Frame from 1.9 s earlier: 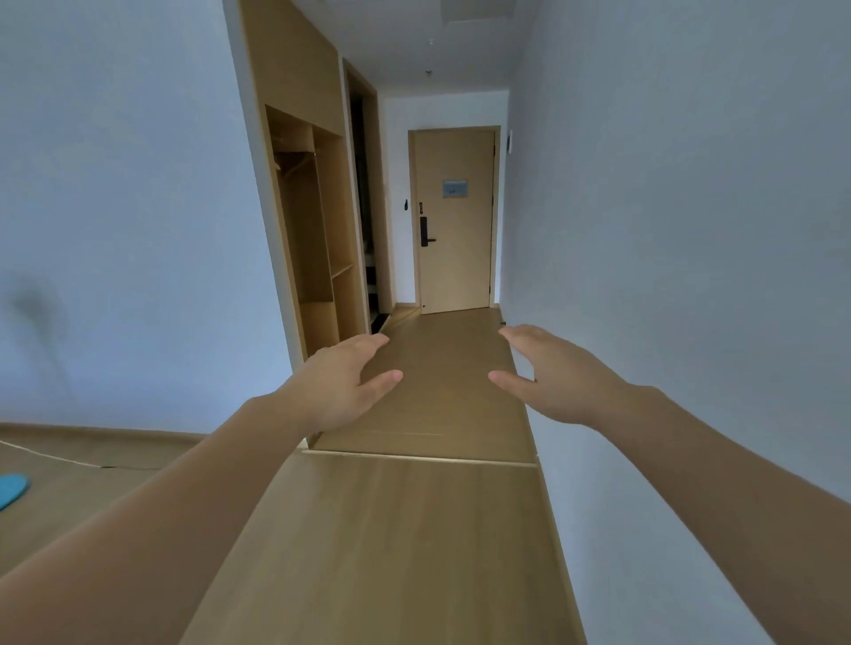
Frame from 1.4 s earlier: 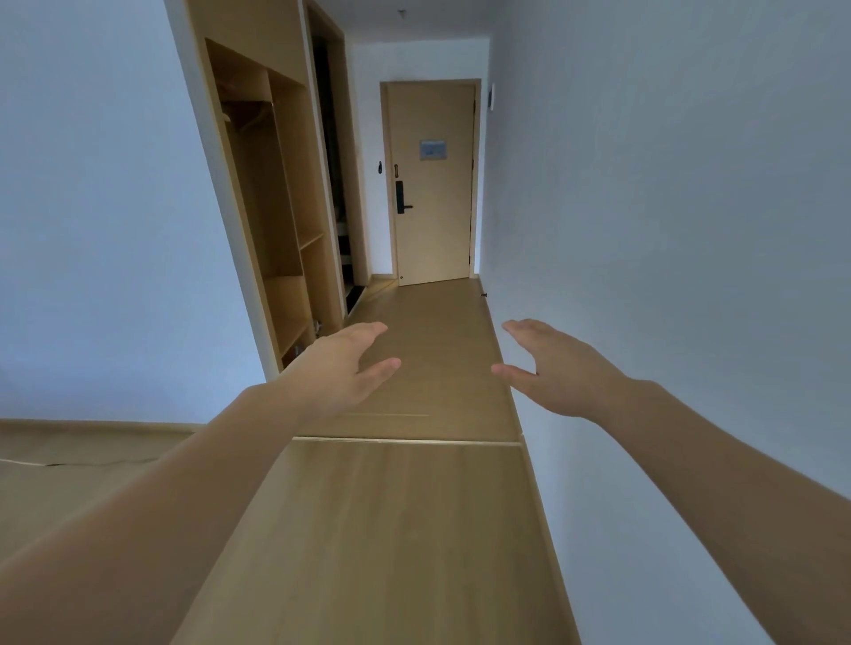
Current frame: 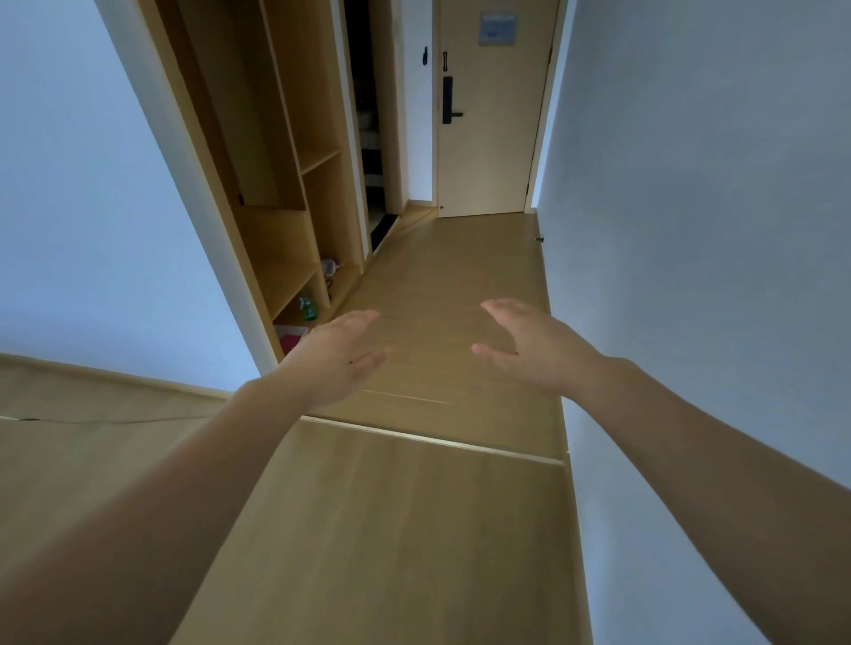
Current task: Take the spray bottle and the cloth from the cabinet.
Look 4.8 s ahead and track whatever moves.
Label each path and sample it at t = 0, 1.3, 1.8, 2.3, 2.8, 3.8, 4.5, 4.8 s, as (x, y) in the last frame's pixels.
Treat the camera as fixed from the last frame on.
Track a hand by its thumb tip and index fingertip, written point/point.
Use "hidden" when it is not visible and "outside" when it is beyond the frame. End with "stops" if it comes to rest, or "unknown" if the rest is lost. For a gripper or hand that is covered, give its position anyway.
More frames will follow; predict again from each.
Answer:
left hand: (391, 350)/(379, 311) (436, 266)/(422, 255) (406, 233)/(394, 231) (398, 218)/(387, 218) (403, 199)/(385, 206) (321, 202)/(307, 201) (293, 196)/(277, 197) (281, 211)/(266, 212)
right hand: (473, 343)/(482, 294) (483, 249)/(481, 234) (445, 221)/(445, 212) (429, 208)/(424, 201) (418, 188)/(408, 185) (339, 183)/(329, 181) (300, 188)/(288, 188) (291, 204)/(279, 204)

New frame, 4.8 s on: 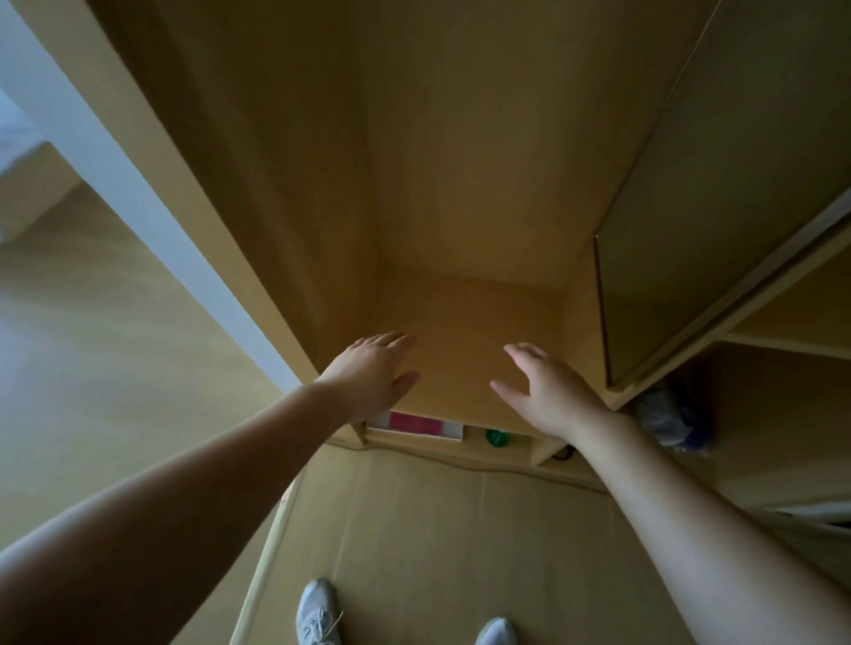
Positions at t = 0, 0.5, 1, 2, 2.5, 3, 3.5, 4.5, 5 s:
teal spray bottle: (496, 438) (496, 438) (496, 438) (496, 438) (478, 448) (428, 462) (391, 467) (373, 461) (378, 463)
left hand: (418, 368)/(414, 327) (415, 429)/(417, 402) (415, 463)/(416, 440) (436, 455)/(442, 434) (444, 455)/(449, 432) (430, 451)/(426, 442) (395, 449)/(391, 448) (374, 447)/(372, 443) (379, 449)/(378, 445)
right hand: (490, 377)/(503, 337) (462, 434)/(473, 407) (447, 465)/(453, 445) (492, 436)/(504, 414) (484, 444)/(482, 433) (434, 453)/(433, 443) (426, 446)/(426, 434) (419, 421)/(419, 416) (419, 422)/(417, 418)

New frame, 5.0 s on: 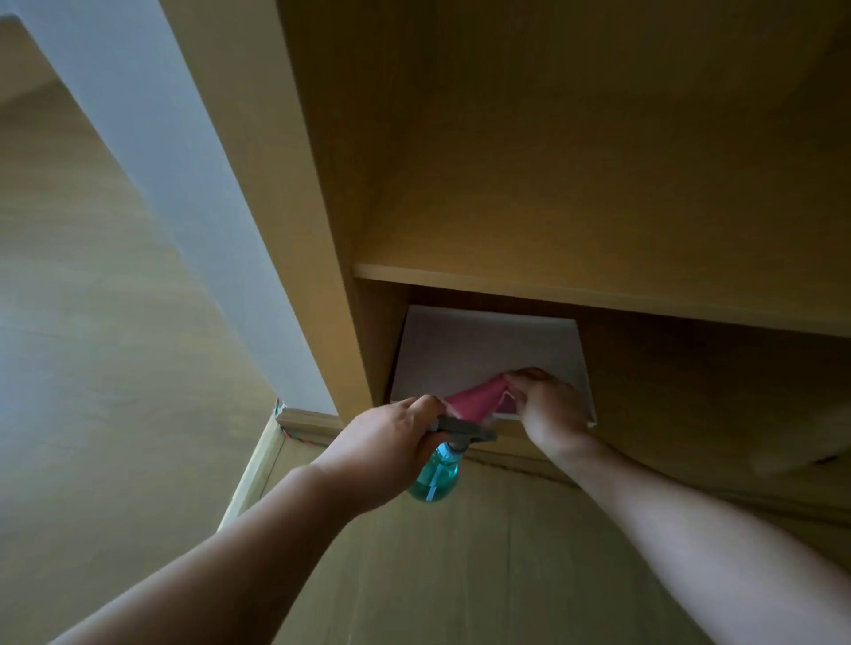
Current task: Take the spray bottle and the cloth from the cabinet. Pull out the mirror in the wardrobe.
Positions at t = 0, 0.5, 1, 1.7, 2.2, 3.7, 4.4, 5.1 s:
teal spray bottle: (440, 465) (530, 492) (642, 425) hidden hidden hidden hidden hidden
pink cloth: (480, 399) (544, 401) (698, 276) hidden hidden hidden hidden hidden
left hand: (446, 424)/(441, 417) (546, 451)/(556, 422) (707, 346)/(699, 310) unknown
right hand: (512, 383)/(501, 379) (542, 399)/(551, 399) (712, 268)/(709, 264) unknown

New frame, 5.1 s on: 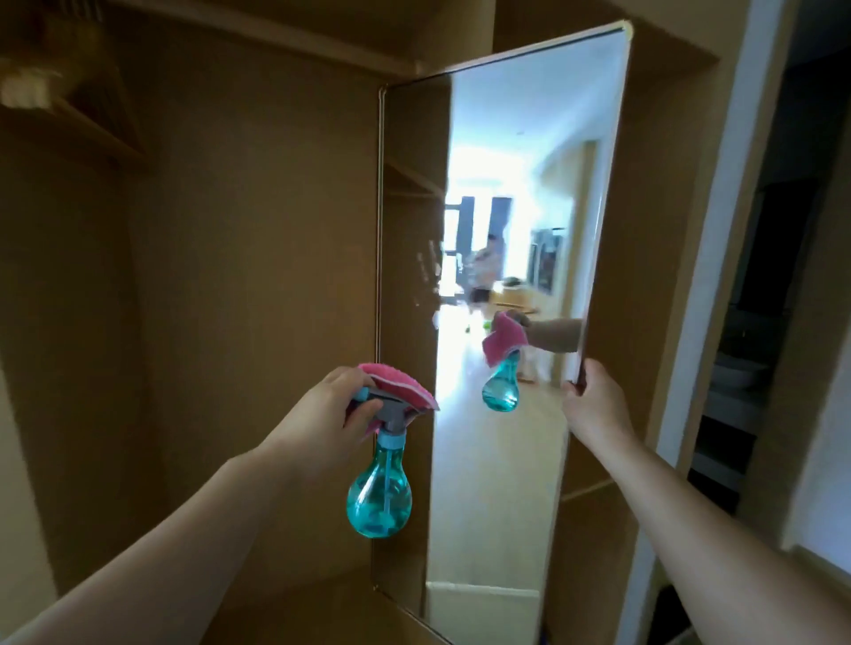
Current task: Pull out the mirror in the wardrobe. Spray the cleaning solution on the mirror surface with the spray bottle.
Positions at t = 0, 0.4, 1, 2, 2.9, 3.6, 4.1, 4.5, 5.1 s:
teal spray bottle: (383, 475) (444, 467) (491, 464) (469, 452) (496, 439) (502, 310) (507, 287) (525, 291) (578, 307)
pink cloth: (398, 388) (449, 384) (488, 386) (444, 377) (422, 405) (349, 326) (353, 313) (359, 310) (424, 311)
tall framed mirror: (485, 346) (473, 347) (453, 341) (480, 334) stops
left hand: (376, 401)/(379, 397) (430, 396)/(430, 391) (469, 398)/(478, 401) (449, 381)/(440, 380) (444, 388)/(434, 378) (335, 295)/(366, 296) (347, 302)/(360, 296) (352, 300)/(370, 272) (411, 311)/(446, 289)
right hand: (564, 381)/(567, 368) (568, 362)/(566, 345) (541, 352)/(540, 344) (459, 420)/(451, 412) (467, 369)/(454, 374) (479, 229)/(463, 225) (475, 210)/(482, 211) (508, 226)/(512, 218) (565, 247)/(560, 243)

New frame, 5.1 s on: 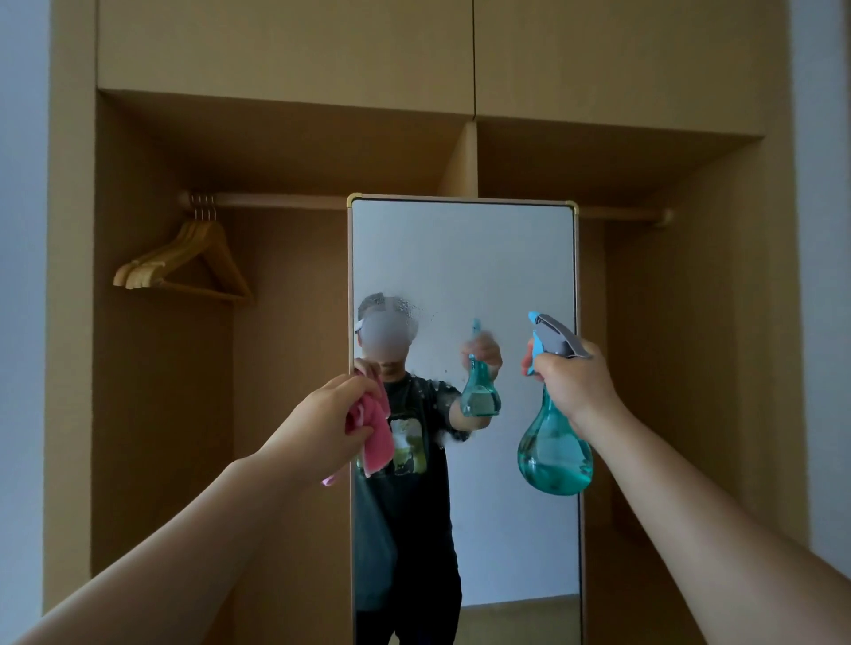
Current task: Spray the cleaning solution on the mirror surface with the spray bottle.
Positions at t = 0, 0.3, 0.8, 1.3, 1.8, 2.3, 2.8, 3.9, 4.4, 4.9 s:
teal spray bottle: (555, 426) (584, 419) (621, 416) (620, 496) (620, 544) (618, 551) (567, 543) (495, 561) outside outside
pink cloth: (371, 430) (387, 429) (417, 435) (419, 478) (398, 494) (392, 498) (366, 502) (315, 526) (310, 600) (328, 608)
left hand: (366, 428)/(384, 410) (382, 427)/(399, 404) (414, 427)/(426, 400) (418, 472)/(430, 445) (395, 490)/(405, 463) (390, 495)/(400, 468) (363, 497)/(373, 472) (312, 518)/(327, 489) (307, 591)/(321, 558) (327, 596)/(338, 569)
right hand: (537, 359)/(525, 357) (568, 349)/(563, 346) (602, 349)/(600, 339) (593, 429)/(582, 412) (583, 466)/(574, 453) (583, 473)/(580, 461) (534, 469)/(537, 466) (469, 488)/(461, 483) (448, 569)/(436, 562) (458, 583)/(453, 583)

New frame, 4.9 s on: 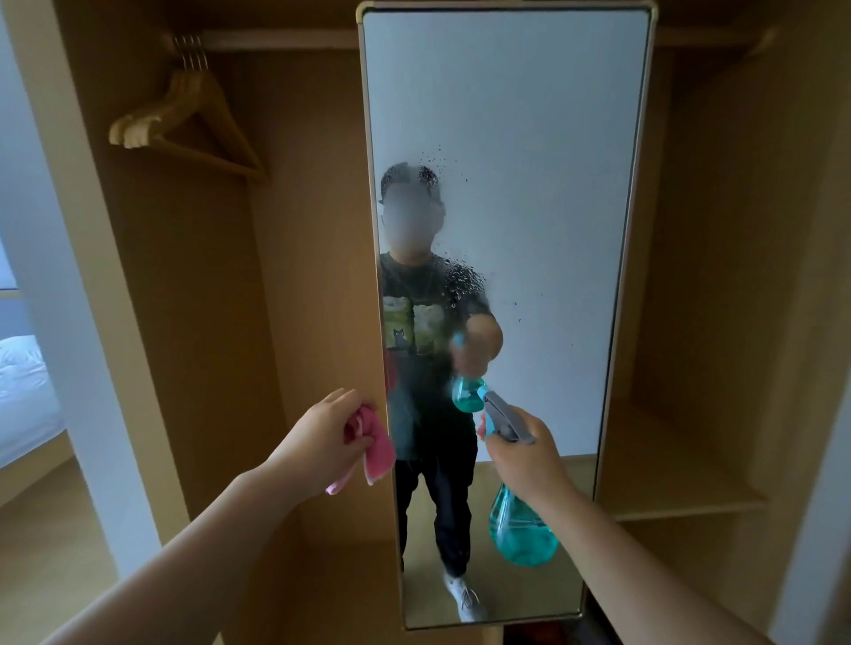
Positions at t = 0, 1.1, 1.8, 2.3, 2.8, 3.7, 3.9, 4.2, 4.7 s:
teal spray bottle: (521, 503) (616, 505) (636, 552) (646, 599) (626, 600) (527, 576) (511, 579) (509, 604) outside
pink cloth: (370, 446) (435, 441) (450, 476) (456, 512) (437, 511) (360, 519) (347, 523) (349, 536) (362, 600)
left hand: (368, 437)/(376, 416) (435, 434)/(444, 410) (448, 470)/(460, 444) (455, 505)/(464, 478) (433, 503)/(443, 476) (358, 507)/(364, 478) (343, 514)/(349, 484) (346, 526)/(351, 498) (360, 588)/(367, 557)
right hand: (488, 430)/(482, 429) (588, 434)/(590, 415) (609, 486)/(605, 462) (617, 531)/(608, 504) (595, 536)/(582, 504) (493, 515)/(478, 488) (475, 517)/(465, 507) (471, 541)/(460, 525) (462, 599)/(454, 579)

